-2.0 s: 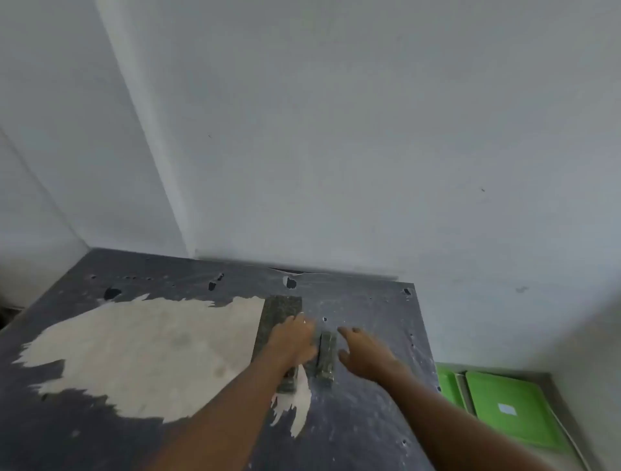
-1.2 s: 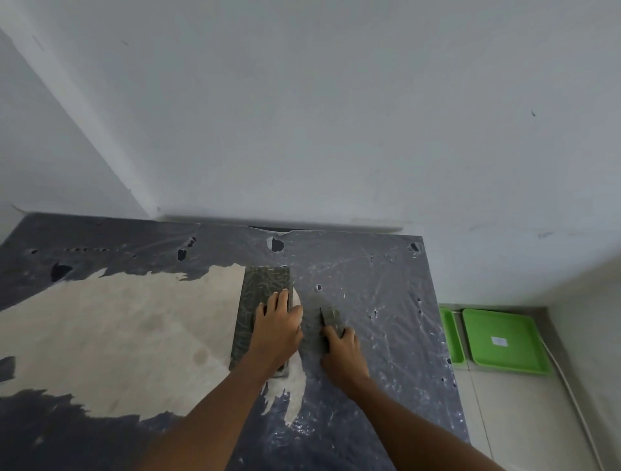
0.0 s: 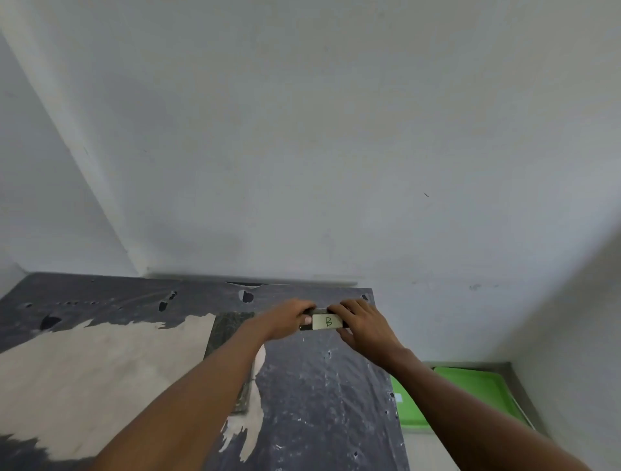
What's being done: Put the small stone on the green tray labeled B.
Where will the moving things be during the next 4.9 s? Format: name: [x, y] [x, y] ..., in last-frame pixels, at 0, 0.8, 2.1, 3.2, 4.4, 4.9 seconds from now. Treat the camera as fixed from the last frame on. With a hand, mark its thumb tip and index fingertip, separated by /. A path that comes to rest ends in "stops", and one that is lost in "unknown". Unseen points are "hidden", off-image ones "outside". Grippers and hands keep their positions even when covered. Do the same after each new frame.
small dark stone labeled B: [325, 320] [420, 358] [540, 383] [476, 403] [461, 386] [461, 385]
left hand: [310, 318]/[316, 310] [413, 367]/[414, 349] [505, 383]/[496, 363] [460, 410]/[455, 396] [450, 396]/[447, 382] [460, 377]/[457, 361]
right hand: [338, 331]/[331, 309] [439, 372]/[431, 350] [566, 385]/[550, 370] [490, 406]/[483, 396] [472, 390]/[468, 376] [491, 378]/[489, 362]

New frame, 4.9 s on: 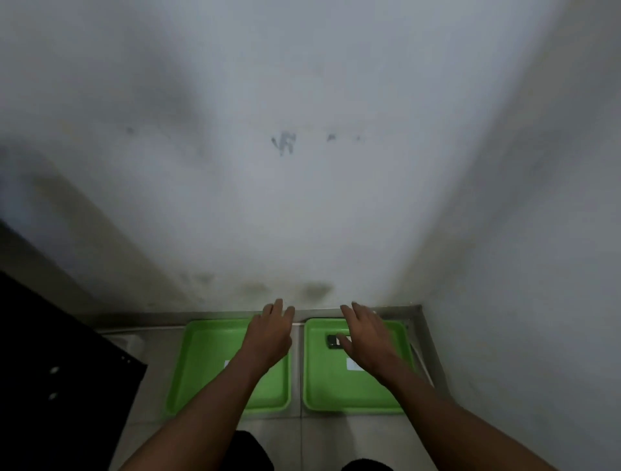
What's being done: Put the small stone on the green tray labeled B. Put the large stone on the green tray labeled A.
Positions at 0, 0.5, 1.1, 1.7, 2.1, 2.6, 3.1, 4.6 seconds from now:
left hand: [279, 334]/[287, 305] [149, 217]/[186, 140] unknown
right hand: [339, 333]/[345, 304] [373, 190]/[385, 116] unknown

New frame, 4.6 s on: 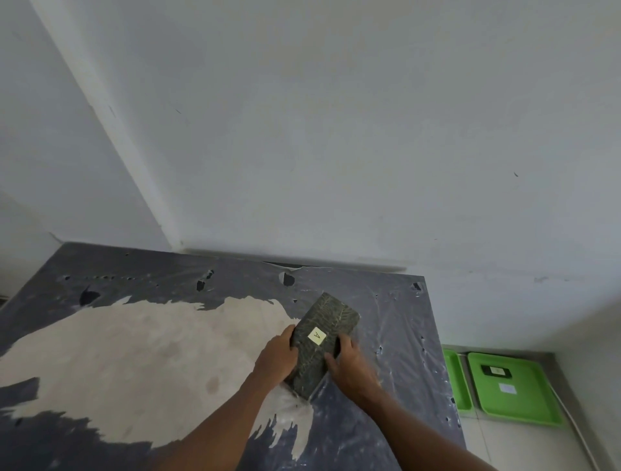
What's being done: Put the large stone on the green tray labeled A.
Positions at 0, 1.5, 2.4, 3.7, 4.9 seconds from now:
large dark stone labeled A: [319, 345] [381, 367] [528, 447] [450, 373] [419, 361]
left hand: [292, 342]/[295, 327] [376, 403]/[369, 338] outside/[511, 411] [454, 393]/[450, 358] [420, 375]/[420, 346]
right hand: [327, 352]/[336, 335] [406, 401]/[403, 339] outside/[585, 427] [494, 398]/[493, 380] [448, 404]/[448, 389]

